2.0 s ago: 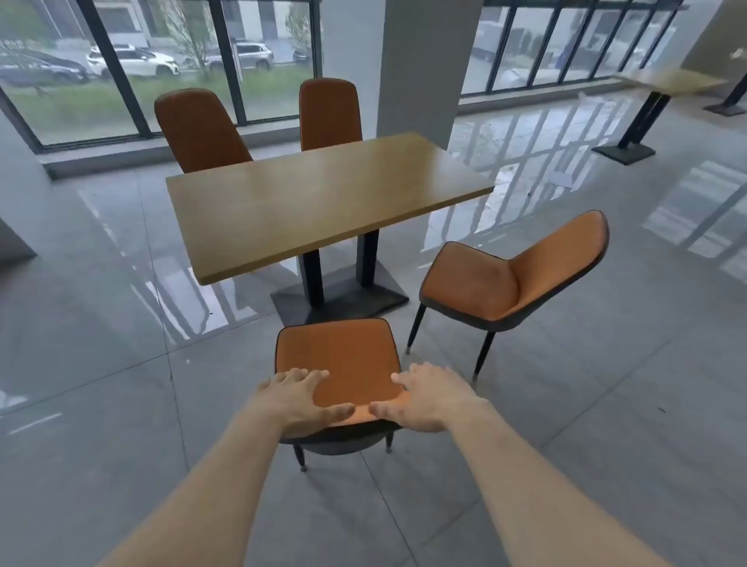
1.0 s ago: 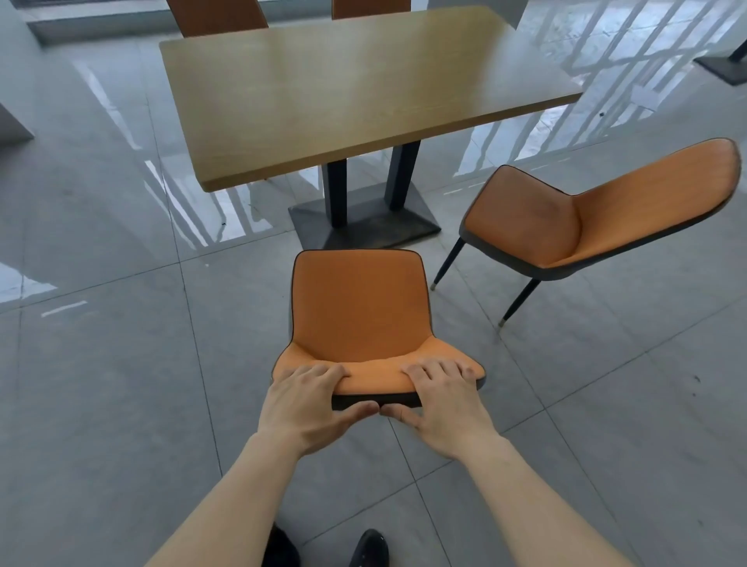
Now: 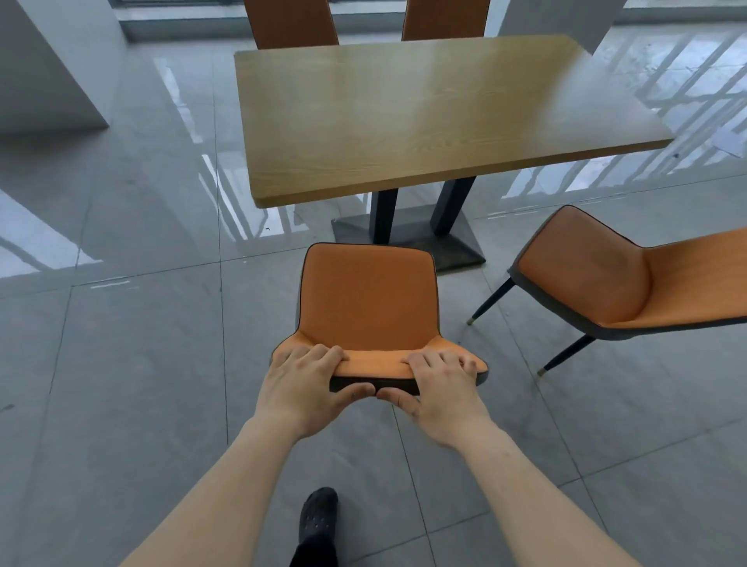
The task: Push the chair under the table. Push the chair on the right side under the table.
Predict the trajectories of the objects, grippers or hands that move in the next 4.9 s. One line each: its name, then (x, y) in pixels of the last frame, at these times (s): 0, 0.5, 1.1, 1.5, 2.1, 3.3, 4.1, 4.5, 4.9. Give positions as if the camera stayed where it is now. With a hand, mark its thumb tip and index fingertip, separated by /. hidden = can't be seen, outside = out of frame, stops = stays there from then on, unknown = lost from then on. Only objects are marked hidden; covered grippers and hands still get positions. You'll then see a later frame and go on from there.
orange padded chair: (371, 321) (370, 265) (368, 260) (479, 265) stops
orange padded chair: (624, 281) (624, 281) (624, 281) (624, 281) (624, 281) (624, 281) (624, 281) (622, 276) (610, 273)
left hand: (374, 382)/(347, 360) (374, 296)/(351, 288) (370, 282)/(347, 275) (461, 259)/(436, 228) outside outside outside outside outside
right hand: (384, 384)/(404, 358) (381, 301)/(403, 285) (373, 287)/(398, 272) (481, 286)/(508, 258) outside outside outside outside outside

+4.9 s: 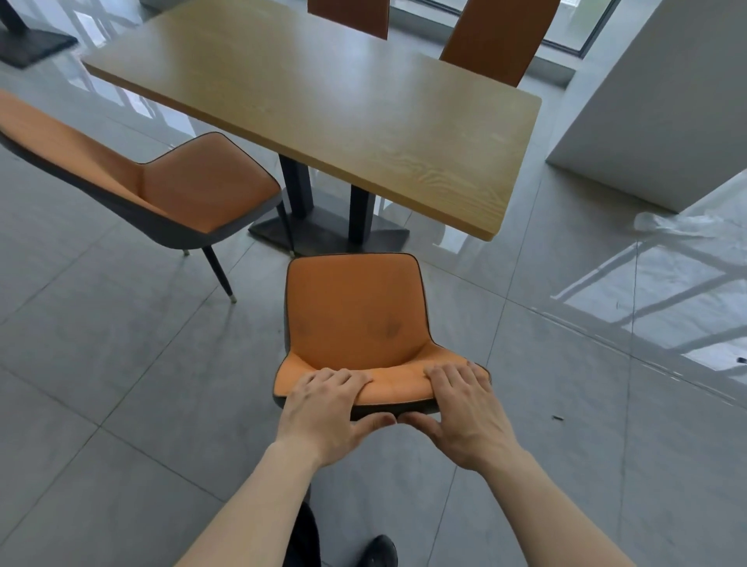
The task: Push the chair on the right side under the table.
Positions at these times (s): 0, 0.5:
orange padded chair: (362, 333) (349, 300)
left hand: (396, 411)/(371, 371) (345, 341)/(333, 311)
right hand: (401, 410)/(425, 369) (351, 340)/(384, 321)

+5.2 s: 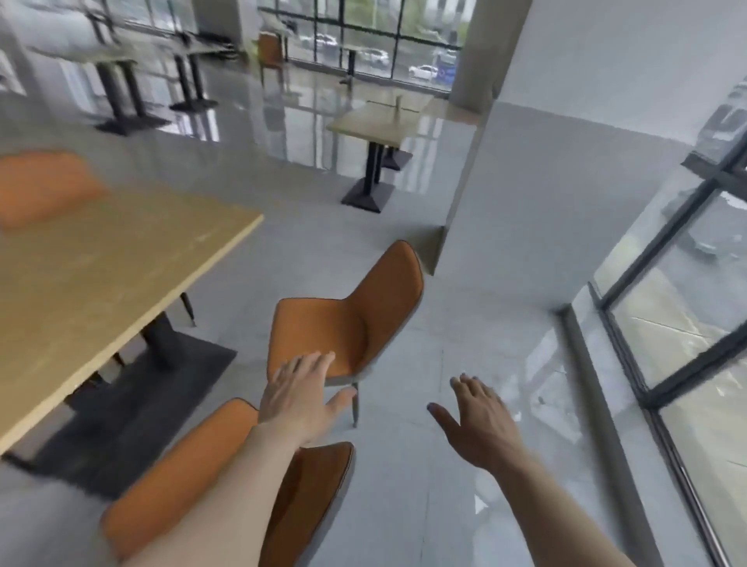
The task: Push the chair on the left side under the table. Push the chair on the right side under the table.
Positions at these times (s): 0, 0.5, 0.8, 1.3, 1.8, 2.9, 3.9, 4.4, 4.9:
orange padded chair: (239, 491) (239, 491) (239, 491) (232, 511) (188, 500) (113, 472) (123, 471) stops
left hand: (351, 381)/(333, 346) (274, 499)/(218, 485) (322, 543)/(262, 536) (306, 538)/(254, 542) (241, 513)/(195, 530) (119, 475)/(80, 489) (217, 384)/(174, 369) (395, 263)/(360, 247) (447, 231)/(423, 219)
right hand: (429, 397)/(454, 374) (318, 471)/(310, 420) (337, 531)/(315, 474) (305, 537)/(296, 491) (243, 513)/(248, 476) (118, 474)/(147, 444) (240, 381)/(247, 339) (415, 263)/(416, 244) (466, 237)/(473, 226)

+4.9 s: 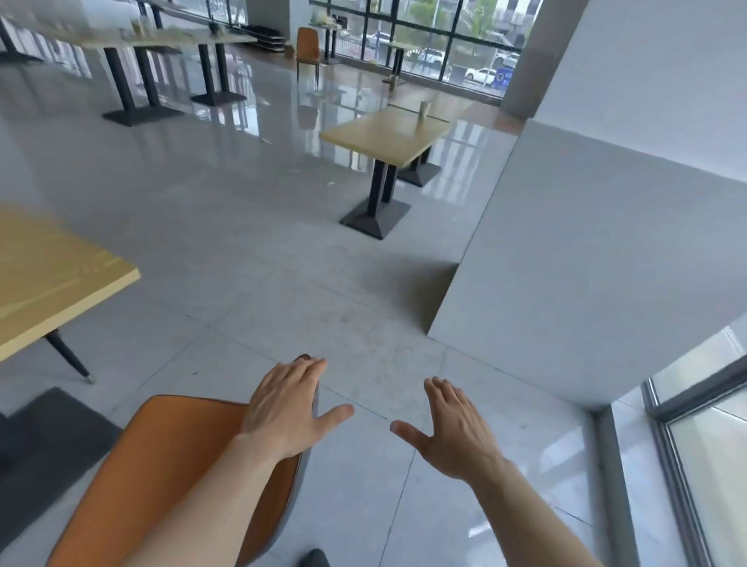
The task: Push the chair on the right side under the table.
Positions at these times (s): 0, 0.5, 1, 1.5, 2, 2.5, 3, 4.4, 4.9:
orange padded chair: (181, 474) (181, 474) (181, 474) (225, 472) (197, 462) (147, 442) (120, 427) (99, 429) (122, 427)
left hand: (353, 401)/(325, 350) (315, 330)/(279, 314) (272, 411)/(210, 430) (311, 435)/(279, 462) (270, 434)/(237, 457) (182, 425)/(154, 439) (132, 419)/(108, 432) (104, 420)/(74, 431) outside
right hand: (394, 418)/(429, 371) (336, 331)/(351, 300) (288, 403)/(260, 371) (319, 429)/(278, 409) (279, 429)/(253, 403) (195, 420)/(189, 390) (140, 408)/(151, 379) (113, 415)/(137, 382) outside/(21, 439)

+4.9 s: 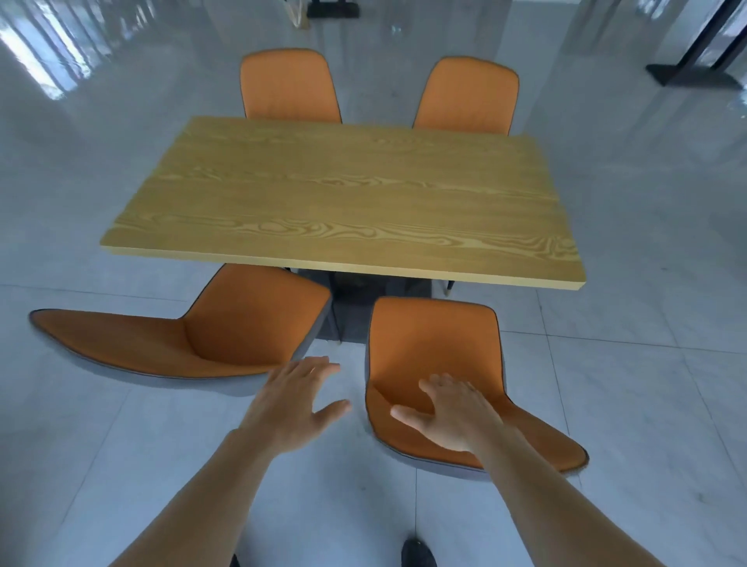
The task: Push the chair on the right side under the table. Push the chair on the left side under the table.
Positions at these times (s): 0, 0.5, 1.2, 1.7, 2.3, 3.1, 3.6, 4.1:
orange padded chair: (222, 333) (222, 333) (223, 331) (227, 336) (233, 349) (227, 348) (224, 350) (217, 348)
left hand: (350, 400)/(340, 362) (59, 366)/(91, 324) (59, 347)/(99, 321) (79, 373)/(111, 346) (115, 401)/(131, 373) (113, 399)/(132, 374) (118, 406)/(135, 378) (112, 403)/(134, 377)
right hand: (391, 407)/(418, 377) (93, 372)/(173, 345) (67, 353)/(142, 342) (95, 377)/(164, 365) (127, 401)/(190, 377) (135, 404)/(192, 379) (134, 407)/(195, 382) (126, 404)/(192, 379)

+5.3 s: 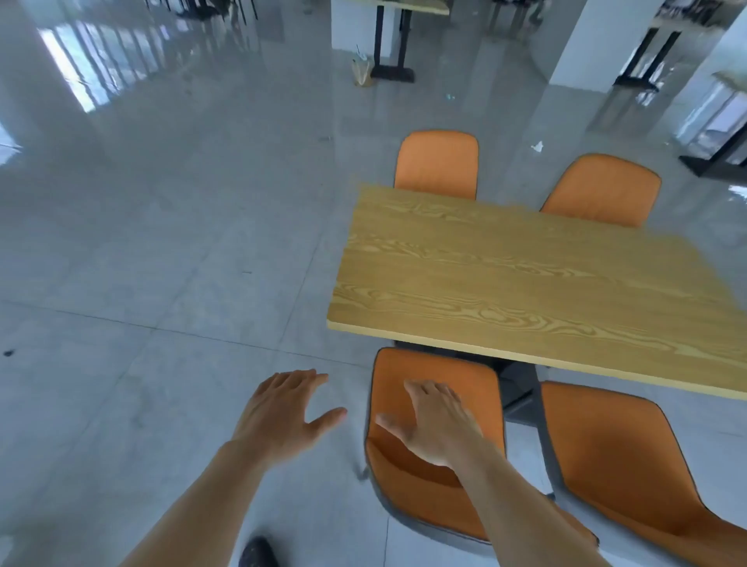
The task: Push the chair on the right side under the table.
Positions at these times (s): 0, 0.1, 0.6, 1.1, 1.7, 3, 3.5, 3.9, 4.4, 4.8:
orange padded chair: (437, 164) (437, 164) (437, 164) (437, 164) (437, 164) (437, 164) (437, 164) (451, 166) (460, 172) (467, 168)
left hand: (345, 408)/(328, 368) (282, 373)/(271, 340) (101, 245)/(95, 232) (132, 121)/(123, 117) (204, 57)/(203, 53) (431, 46)/(447, 59) (469, 88)/(492, 98) (447, 124)/(462, 142) (455, 126)/(458, 147) (469, 126)/(469, 145)
right hand: (378, 413)/(407, 376) (316, 375)/(353, 342) (131, 242)/(175, 220) (161, 127)/(194, 124) (221, 62)/(249, 66) (438, 60)/(454, 74) (458, 96)/(462, 111) (438, 128)/(432, 148) (450, 128)/(436, 146) (466, 125)/(449, 143)

